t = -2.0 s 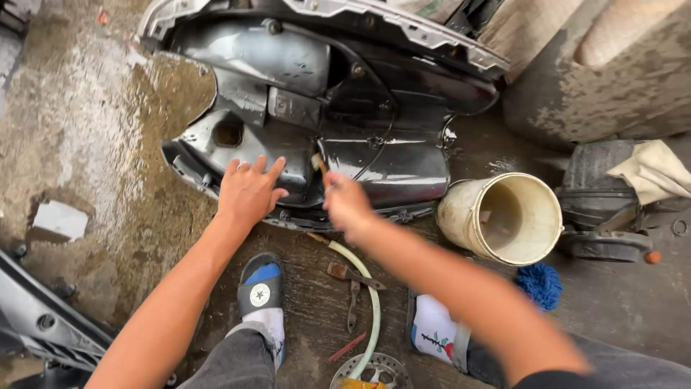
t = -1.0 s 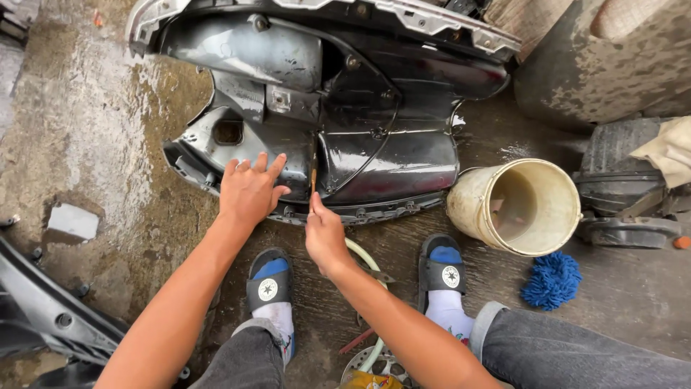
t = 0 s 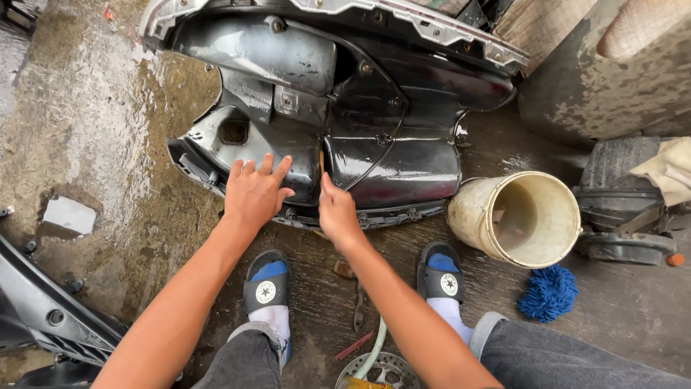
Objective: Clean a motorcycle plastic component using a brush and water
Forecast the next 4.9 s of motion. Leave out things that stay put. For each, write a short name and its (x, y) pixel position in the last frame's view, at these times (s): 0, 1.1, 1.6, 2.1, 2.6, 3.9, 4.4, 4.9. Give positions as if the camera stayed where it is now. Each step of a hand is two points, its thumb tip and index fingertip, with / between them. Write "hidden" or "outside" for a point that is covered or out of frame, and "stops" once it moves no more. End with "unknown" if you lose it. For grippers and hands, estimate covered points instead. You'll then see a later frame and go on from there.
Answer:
orange toothbrush: (323, 173) (320, 162) (319, 153) (303, 150) (287, 130) (268, 133) (282, 132) (300, 132)
right hand: (326, 194)/(323, 173) (331, 189)/(324, 164) (329, 178)/(322, 158) (326, 168)/(309, 153) (330, 140)/(307, 127) (300, 143)/(292, 127) (319, 138)/(304, 127) (345, 139)/(323, 131)

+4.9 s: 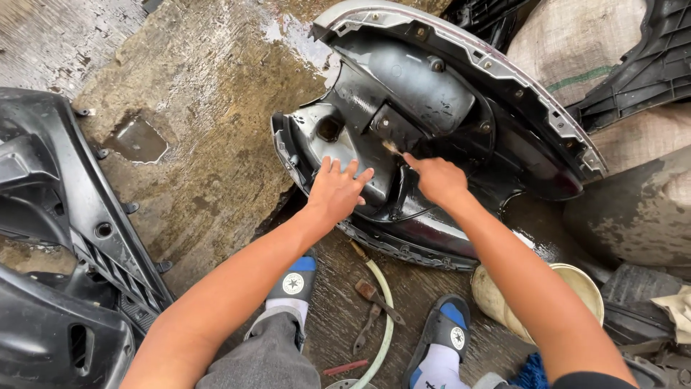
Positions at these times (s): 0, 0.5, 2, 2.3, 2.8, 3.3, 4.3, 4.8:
orange toothbrush: (403, 155) (414, 162) (421, 171) stops
dark-handled paintbrush: (379, 301) (379, 301) (381, 301) (423, 247) (396, 134) (381, 134) (383, 139) (394, 137)
right hand: (427, 175)/(408, 159) (434, 182)/(417, 166) (390, 315)/(396, 306) (420, 258)/(419, 245) (396, 141)/(397, 132) (381, 141)/(379, 138) (393, 153)/(385, 144) (392, 144)/(389, 142)

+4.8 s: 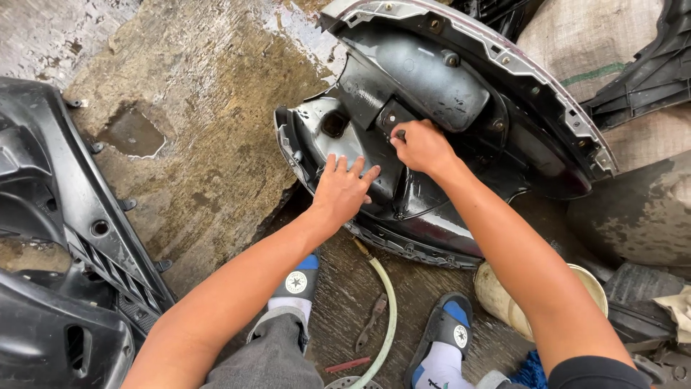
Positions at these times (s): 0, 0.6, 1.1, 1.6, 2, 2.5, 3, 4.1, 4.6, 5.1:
dark-handled paintbrush: (398, 135) (414, 154) (421, 172) (430, 169) (444, 161) (427, 167) (381, 120) (400, 153) (405, 191) (381, 224)
left hand: (366, 199)/(375, 166) (365, 199)/(374, 166) (366, 198)/(375, 166) (367, 197)/(375, 166) (367, 198)/(375, 167) (366, 199)/(375, 167) (365, 199)/(374, 166) (367, 202)/(363, 161) (346, 196)/(356, 162) (340, 198)/(351, 179)
right hand: (396, 142)/(393, 140) (415, 154)/(408, 150) (417, 173)/(416, 169) (422, 167)/(422, 165) (438, 160)/(438, 156) (419, 170)/(421, 168) (375, 123)/(374, 124) (402, 153)/(394, 151) (407, 198)/(393, 189) (382, 234)/(373, 227)

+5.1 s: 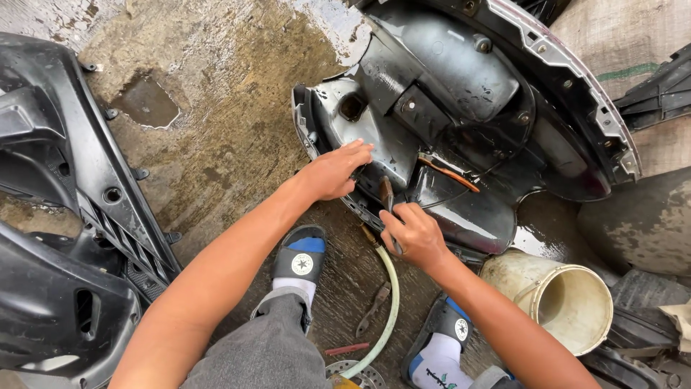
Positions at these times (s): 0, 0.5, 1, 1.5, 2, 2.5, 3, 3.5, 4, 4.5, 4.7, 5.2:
dark-handled paintbrush: (390, 211) (374, 208) (425, 209) (368, 110) (377, 113) (370, 111) (369, 112) (372, 108) (376, 108) (370, 105) (377, 113) (347, 76)
left hand: (350, 182)/(362, 164) (357, 183)/(367, 163) (358, 181)/(370, 156) (354, 179)/(370, 153) stops
right hand: (390, 221)/(381, 213) (376, 213)/(364, 207) (422, 213)/(414, 209) (370, 110)/(365, 106) (377, 108)/(376, 114) (365, 111)/(366, 117) (364, 115)/(365, 111) (373, 107)/(372, 114) (375, 103)/(376, 110) (371, 99)/(370, 106) (376, 106)/(379, 115) (348, 67)/(348, 78)

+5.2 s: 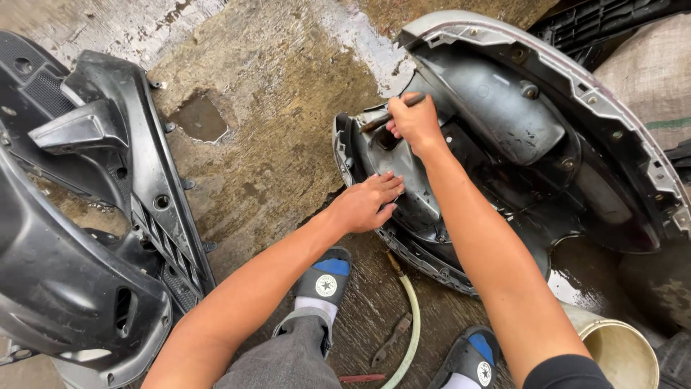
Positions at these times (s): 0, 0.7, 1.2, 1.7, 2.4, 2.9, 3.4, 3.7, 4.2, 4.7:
dark-handled paintbrush: (392, 113) (401, 122) (391, 114) (394, 107) (401, 114) (408, 144) (412, 152) (408, 153) (422, 162) (430, 210)
left hand: (393, 207)/(403, 185) (394, 206)/(404, 185) (394, 206)/(404, 184) (395, 207)/(405, 186) (395, 207)/(405, 186) (394, 207)/(405, 186) (395, 208)/(405, 185) (395, 208)/(404, 186) (396, 207)/(403, 187) (377, 215)/(393, 195)
right hand: (394, 106)/(393, 116) (402, 115)/(403, 126) (388, 110)/(387, 114) (396, 101)/(394, 107) (404, 108)/(403, 116) (404, 142)/(400, 147) (413, 149)/(415, 160) (409, 147)/(410, 157) (421, 161)/(425, 168) (428, 212)/(427, 209)

